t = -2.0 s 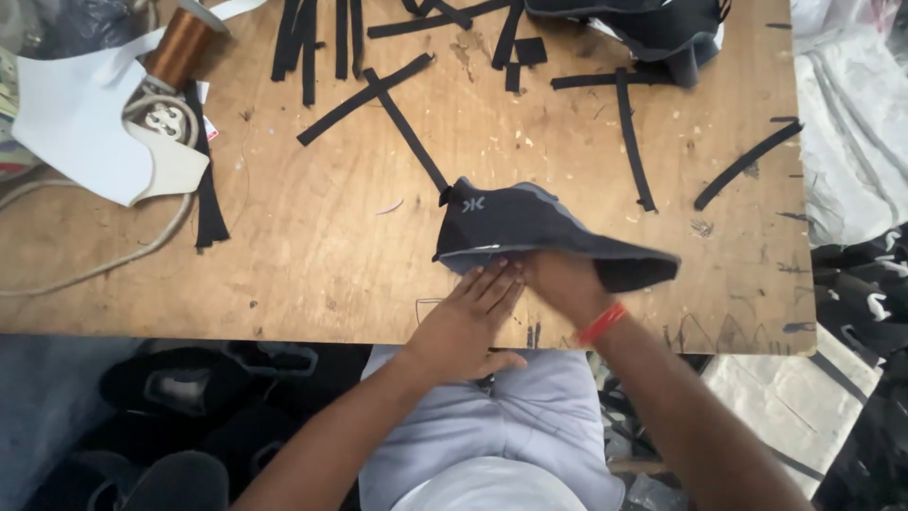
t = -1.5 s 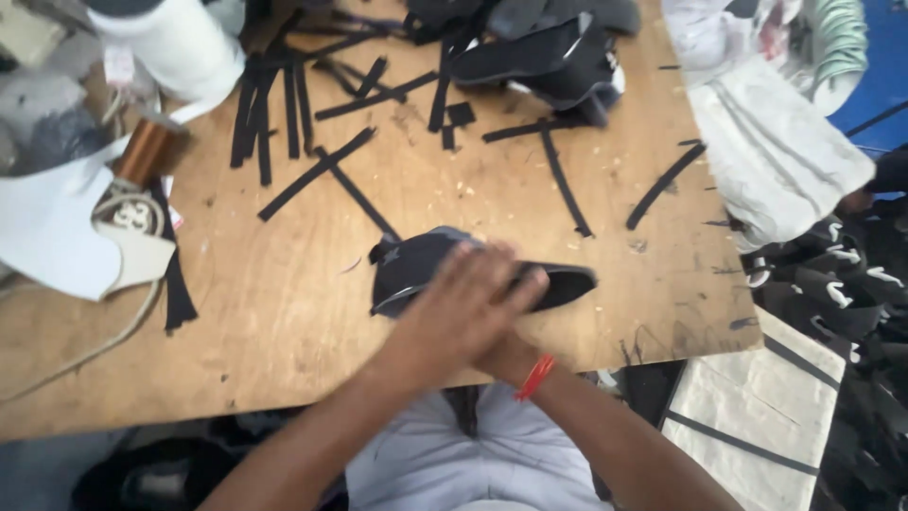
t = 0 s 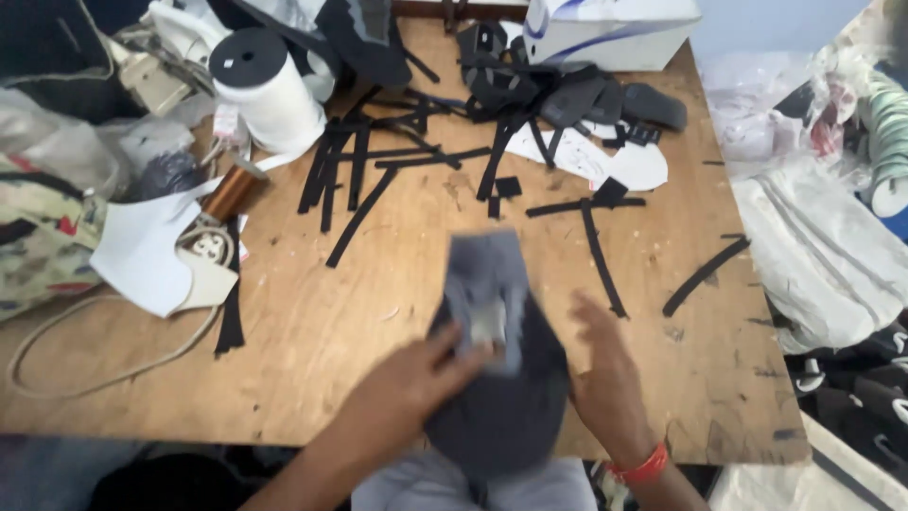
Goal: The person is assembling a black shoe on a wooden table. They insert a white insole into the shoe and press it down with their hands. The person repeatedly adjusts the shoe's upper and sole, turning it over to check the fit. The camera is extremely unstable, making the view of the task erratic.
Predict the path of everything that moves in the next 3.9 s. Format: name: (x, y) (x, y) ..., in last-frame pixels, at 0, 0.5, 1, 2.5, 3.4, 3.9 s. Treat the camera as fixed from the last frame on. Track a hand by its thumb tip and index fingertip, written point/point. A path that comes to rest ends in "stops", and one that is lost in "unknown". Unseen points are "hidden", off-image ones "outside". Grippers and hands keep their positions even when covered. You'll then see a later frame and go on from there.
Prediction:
black and grey shoe upper: (497, 362) (505, 453) (512, 471) (439, 327) (491, 288) (471, 280)
left hand: (430, 379)/(475, 336) (465, 423)/(418, 319) (429, 368)/(426, 356) (456, 354)/(451, 320) (463, 353)/(464, 330) (504, 353)/(483, 310)
right hand: (570, 356)/(581, 308) (537, 443)/(525, 388) (540, 455)/(517, 416) (423, 420)/(410, 403) (487, 328)/(494, 304) (452, 322)/(458, 318)

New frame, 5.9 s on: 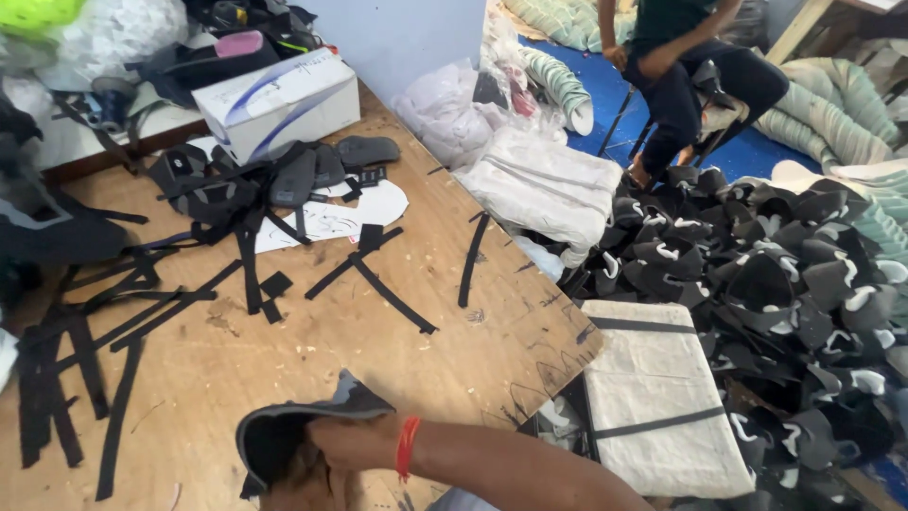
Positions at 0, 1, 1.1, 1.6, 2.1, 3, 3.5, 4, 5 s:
black and grey shoe upper: (305, 426) (284, 405) (283, 419) (275, 420) (277, 396) (308, 414) (304, 406) (263, 431) (252, 448)
left hand: (342, 466)/(320, 433) (297, 489)/(304, 459) (314, 502)/(312, 470) (302, 471)/(296, 434) (301, 448)/(303, 413) (327, 503)/(322, 474) (324, 478)/(319, 440) (289, 437)/(294, 421) (267, 462)/(266, 432)
right hand: (329, 434)/(332, 418) (342, 434)/(315, 405) (342, 430)/(304, 412) (336, 449)/(298, 424) (331, 439)/(305, 411) (321, 424)/(310, 424) (332, 416)/(319, 409) (294, 488)/(282, 451) (299, 453)/(288, 447)

